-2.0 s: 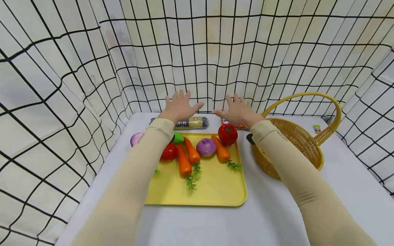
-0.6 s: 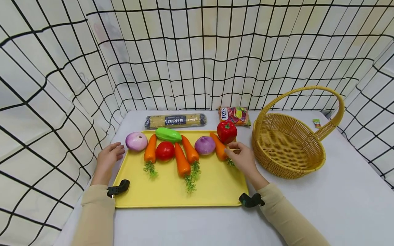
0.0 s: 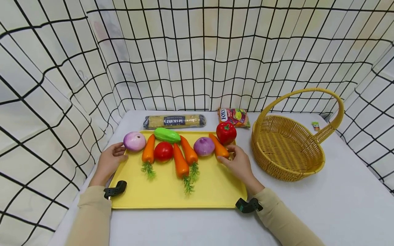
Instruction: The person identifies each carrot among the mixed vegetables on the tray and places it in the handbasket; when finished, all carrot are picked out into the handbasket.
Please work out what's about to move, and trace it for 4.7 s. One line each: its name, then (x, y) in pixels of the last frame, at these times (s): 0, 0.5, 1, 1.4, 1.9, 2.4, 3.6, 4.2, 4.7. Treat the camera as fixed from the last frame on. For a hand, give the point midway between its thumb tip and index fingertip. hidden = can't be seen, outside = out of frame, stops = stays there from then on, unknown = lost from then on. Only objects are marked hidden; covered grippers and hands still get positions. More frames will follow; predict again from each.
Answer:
orange carrot with green leaves: (220, 148) (219, 147) (219, 148) (219, 147) (225, 144) (234, 143) (295, 140) (292, 134) (289, 137)
right hand: (215, 151) (214, 152) (215, 151) (214, 151) (222, 145) (235, 145) (300, 139) (291, 131) (287, 134)

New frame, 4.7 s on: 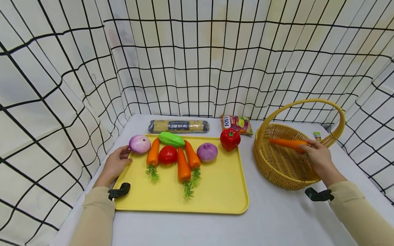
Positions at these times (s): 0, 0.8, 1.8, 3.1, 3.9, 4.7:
orange carrot with green leaves: (291, 144) (282, 153) stops
right hand: (289, 142) (286, 149) (246, 150) (185, 153) (181, 162) (190, 167)

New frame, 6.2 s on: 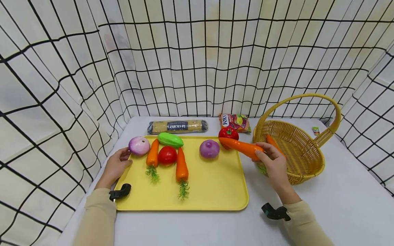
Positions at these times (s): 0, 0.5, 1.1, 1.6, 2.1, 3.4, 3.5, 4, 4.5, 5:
orange carrot with green leaves: (243, 148) (260, 146) (291, 144) (292, 144) (292, 146) (287, 152) stops
right hand: (248, 147) (266, 144) (299, 143) (292, 144) (290, 145) (291, 144) (291, 142) (264, 142) (216, 155) (182, 169)

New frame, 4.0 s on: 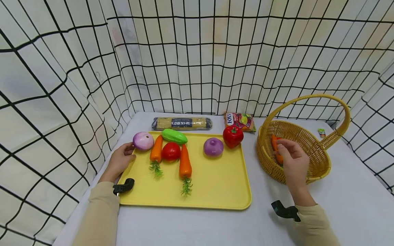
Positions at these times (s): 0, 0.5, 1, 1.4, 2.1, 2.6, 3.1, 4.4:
orange carrot with green leaves: (185, 163) (185, 163) (185, 163) (185, 161) (186, 160) (190, 157) (199, 154) (248, 143)
right hand: (270, 142) (221, 154) (186, 166) (176, 162) (173, 163) (179, 160) (190, 156) (249, 145)

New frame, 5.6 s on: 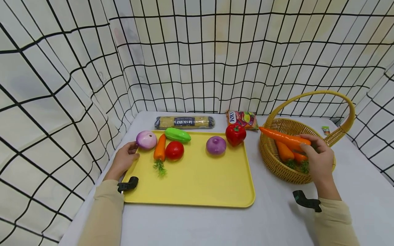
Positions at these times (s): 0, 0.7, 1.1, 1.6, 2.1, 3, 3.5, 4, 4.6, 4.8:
orange carrot with green leaves: (287, 140) (297, 136) (288, 140) (280, 148) (276, 152) stops
right hand: (292, 138) (301, 137) (287, 141) (278, 146) (278, 145) (235, 157) (203, 154) (164, 148) (147, 146) (142, 145)

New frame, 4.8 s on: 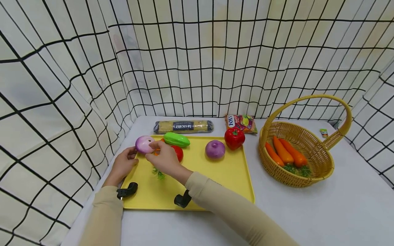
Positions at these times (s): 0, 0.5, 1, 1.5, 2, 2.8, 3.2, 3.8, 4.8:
orange carrot with green leaves: (158, 152) (159, 150) (159, 151) (162, 150) (166, 149) (183, 147) (200, 151) (231, 151) (274, 147)
round red tomato: (177, 154) (178, 153) (183, 151) (186, 150) (192, 149) (190, 151) stops
right hand: (141, 149) (143, 151) (147, 154) (152, 152) (158, 149) (177, 149) (196, 151) (230, 152) (279, 145)

